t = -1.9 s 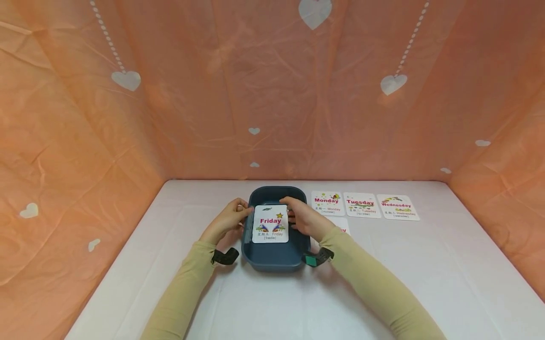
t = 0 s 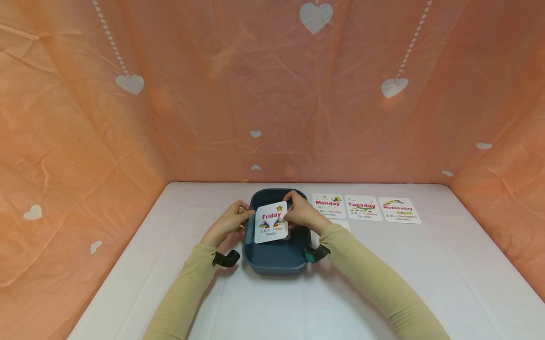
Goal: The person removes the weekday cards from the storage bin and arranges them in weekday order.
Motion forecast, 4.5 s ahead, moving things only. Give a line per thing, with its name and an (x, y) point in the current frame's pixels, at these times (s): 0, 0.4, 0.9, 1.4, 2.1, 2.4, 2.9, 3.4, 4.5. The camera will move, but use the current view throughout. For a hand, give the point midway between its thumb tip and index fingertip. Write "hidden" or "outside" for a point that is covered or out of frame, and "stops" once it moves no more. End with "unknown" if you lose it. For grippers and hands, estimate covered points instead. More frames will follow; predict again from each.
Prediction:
Friday flashcard: (271, 222) (273, 216) (279, 214) (283, 210) (309, 203) (330, 208) (361, 225) (378, 235) (373, 239)
right hand: (280, 211) (283, 206) (288, 206) (293, 203) (321, 198) (340, 202) (370, 220) (389, 230) (385, 237)

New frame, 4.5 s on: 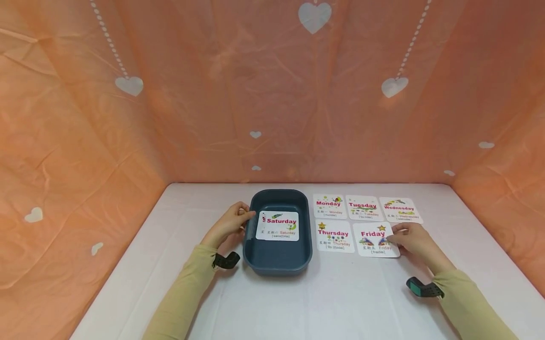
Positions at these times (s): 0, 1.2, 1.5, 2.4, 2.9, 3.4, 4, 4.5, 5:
right hand: (387, 238) (387, 238) (387, 239) (386, 241) (373, 220) (336, 202) (305, 199) (285, 204) (284, 207)

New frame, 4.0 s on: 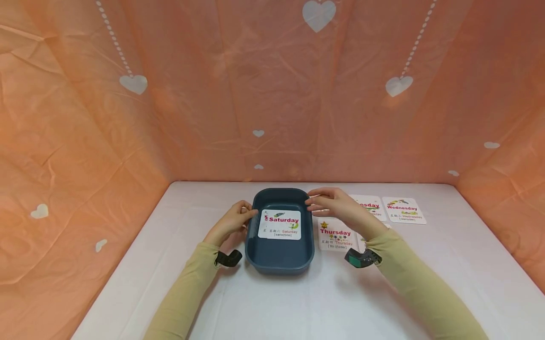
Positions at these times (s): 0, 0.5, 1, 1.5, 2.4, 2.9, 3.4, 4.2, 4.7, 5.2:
right hand: (307, 198) (287, 203) (286, 206) (285, 207) (285, 212) (283, 211) (283, 212) (279, 220) (277, 223) unknown

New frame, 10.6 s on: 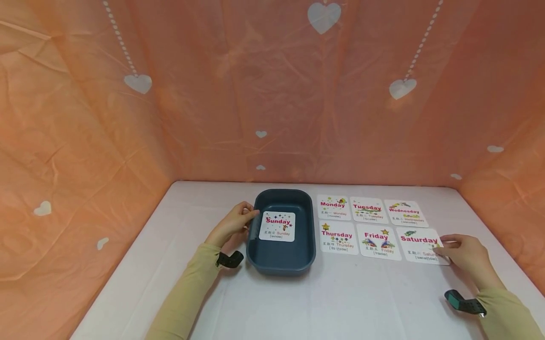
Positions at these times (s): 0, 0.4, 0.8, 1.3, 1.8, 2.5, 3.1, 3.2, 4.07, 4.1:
right hand: (437, 245) (435, 248) (436, 246) (432, 244) (404, 215) (356, 197) (320, 199) (314, 199) (293, 202) (293, 202)

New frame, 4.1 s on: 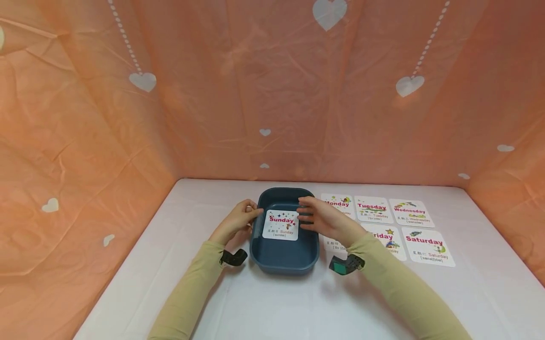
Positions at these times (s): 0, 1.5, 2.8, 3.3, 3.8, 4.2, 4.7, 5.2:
Sunday flashcard: (281, 225) (279, 225) (278, 225) (279, 227) (279, 226) (281, 222) (285, 210) (314, 195)
right hand: (297, 201) (293, 209) (280, 216) (282, 220) (283, 220) (286, 213) (292, 199) (327, 188)

